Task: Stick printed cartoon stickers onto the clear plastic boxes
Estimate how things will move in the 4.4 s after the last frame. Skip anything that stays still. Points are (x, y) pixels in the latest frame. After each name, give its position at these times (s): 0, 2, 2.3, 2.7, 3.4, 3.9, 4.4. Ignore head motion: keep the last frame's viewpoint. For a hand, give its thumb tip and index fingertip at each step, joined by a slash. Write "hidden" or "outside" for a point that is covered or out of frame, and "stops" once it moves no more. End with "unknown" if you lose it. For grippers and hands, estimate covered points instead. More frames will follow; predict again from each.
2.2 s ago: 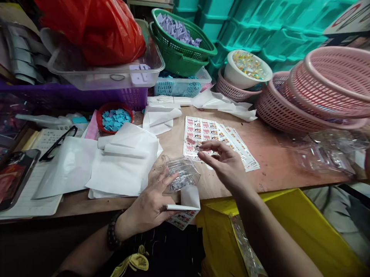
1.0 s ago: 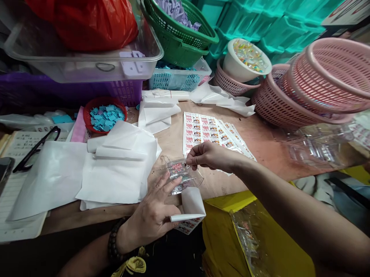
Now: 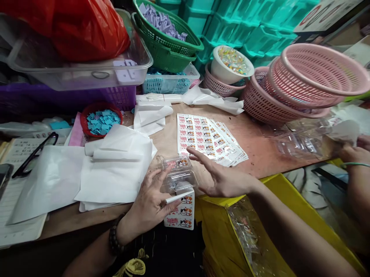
cartoon sticker sheet: (180, 209) hidden (183, 203) (174, 218) (171, 225) (177, 239) (183, 263)
clear plastic box: hidden (301, 151) (281, 142) (189, 163) (185, 163) stops
right hand: (195, 188)/(184, 150) (304, 145)/(294, 145) (269, 147)/(270, 150) (187, 167)/(189, 163) (193, 234)/(192, 214) (195, 231)/(197, 224) (218, 230)/(212, 231)

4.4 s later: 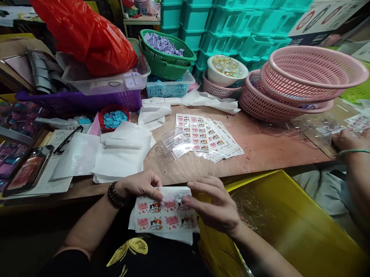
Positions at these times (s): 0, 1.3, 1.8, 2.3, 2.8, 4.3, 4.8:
cartoon sticker sheet: (165, 212) (177, 182) (175, 180) (175, 176) (172, 179) (161, 187) (166, 179)
clear plastic box: (175, 144) (171, 141) (171, 141) (172, 140) (168, 141) (170, 146) (170, 146)
cartoon sticker: (177, 204) (173, 149) (172, 149) (174, 151) (169, 151) stops
cartoon sticker: hidden hidden hidden hidden hidden (163, 175) (175, 138)
left hand: (166, 201)/(159, 197) (167, 182)/(164, 183) (166, 180)/(164, 180) (167, 175)/(165, 177) (164, 178)/(162, 183) (160, 170)/(164, 175) (159, 168)/(162, 171)
right hand: (194, 191)/(188, 190) (175, 145)/(180, 150) (173, 145)/(180, 149) (175, 149)/(182, 150) (171, 147)/(178, 144) (173, 175)/(164, 174) (177, 138)/(184, 143)

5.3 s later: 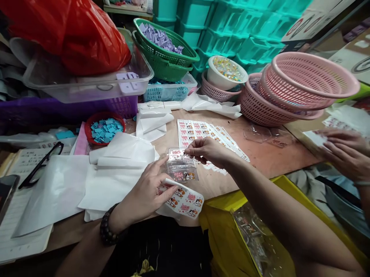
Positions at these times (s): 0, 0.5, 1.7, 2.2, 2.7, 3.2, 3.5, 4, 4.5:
cartoon sticker sheet: (183, 202) (182, 198) (181, 204) (177, 227) (176, 217) (188, 225) (193, 229) (187, 247) (195, 216)
cartoon sticker: (180, 155) (181, 154) (173, 152) hidden hidden hidden hidden hidden hidden
cartoon sticker: hidden hidden hidden hidden hidden hidden hidden (187, 234) (211, 178)
left hand: (174, 186)/(174, 188) (177, 185)/(178, 186) (177, 191)/(176, 193) (168, 207)/(168, 207) (167, 194)/(169, 199) (191, 214)/(182, 208) (193, 218)/(187, 207) (195, 235)/(180, 233) (187, 212)/(188, 212)
right hand: (181, 151)/(191, 154) (181, 150)/(190, 153) (186, 158)/(184, 161) (183, 170)/(182, 152) (189, 215)/(190, 199) (196, 220)/(194, 209) (195, 207)/(192, 207) (207, 233)/(192, 245) (223, 185)/(220, 188)

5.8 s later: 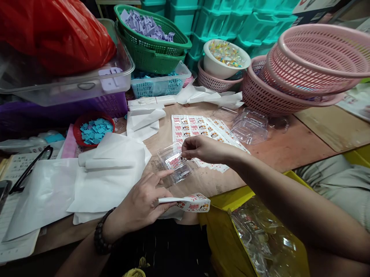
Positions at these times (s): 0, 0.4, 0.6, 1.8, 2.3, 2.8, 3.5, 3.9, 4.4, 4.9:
cartoon sticker sheet: (185, 205) (185, 205) (177, 203) (189, 225) (190, 218) (181, 220) (168, 223) (168, 228) (173, 241) (164, 248)
clear plastic box: (174, 163) (174, 163) (174, 163) (255, 232) hidden hidden hidden hidden hidden hidden
clear plastic box: (250, 127) (250, 127) (250, 127) (250, 127) (257, 123) (255, 125) (164, 162) (164, 167) stops
left hand: (171, 200)/(174, 201) (174, 199)/(174, 200) (171, 195)/(169, 198) (190, 216)/(177, 198) (189, 212)/(178, 199) unknown
right hand: (180, 156)/(185, 157) (181, 157)/(185, 157) (182, 156)/(187, 151) (270, 235)/(279, 250) (256, 141)/(278, 117) (261, 135)/(268, 113) (180, 173)/(175, 147) (183, 230)/(180, 209) (177, 249)/(181, 227) (183, 227)/(176, 228)

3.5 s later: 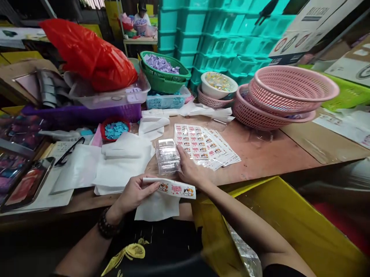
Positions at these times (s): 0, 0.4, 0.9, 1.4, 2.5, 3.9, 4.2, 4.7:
cartoon sticker sheet: (166, 194) (167, 195) (169, 204) (162, 211) (170, 193) (173, 196) (173, 200) (170, 206)
left hand: (162, 185)/(162, 183) (158, 189)/(161, 186) (163, 201)/(166, 196) (163, 196)/(160, 204) (160, 189)/(159, 192) (163, 190)/(163, 193) (164, 192)/(163, 196) (160, 198)/(162, 202)
right hand: (179, 167)/(177, 146) (177, 192)/(177, 185) (172, 206)/(176, 197) (178, 196)/(173, 198) (165, 162)/(171, 164) (183, 155)/(190, 156) (174, 148)/(176, 157) (167, 160)/(170, 150)

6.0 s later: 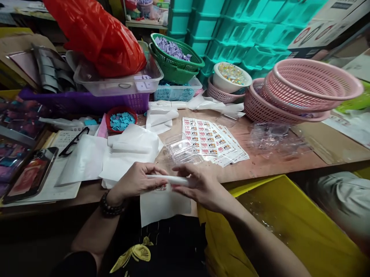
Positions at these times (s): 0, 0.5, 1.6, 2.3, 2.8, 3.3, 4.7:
cartoon sticker sheet: (165, 195) (174, 204) (188, 196) (188, 191) (186, 193) (193, 190) hidden
cartoon sticker: hidden hidden (197, 157) (189, 156) (188, 157) (192, 154) (191, 154)
left hand: (167, 181)/(165, 177) (176, 185)/(169, 189) (179, 185)/(179, 189) (176, 181)/(177, 186) (178, 182)/(175, 186) (179, 183)/(182, 186) unknown
right hand: (179, 182)/(178, 167) (187, 185)/(188, 183) (199, 155)/(203, 158) (186, 154)/(192, 155) (185, 155)/(191, 156) (192, 177)/(197, 171) (200, 141)/(204, 143)

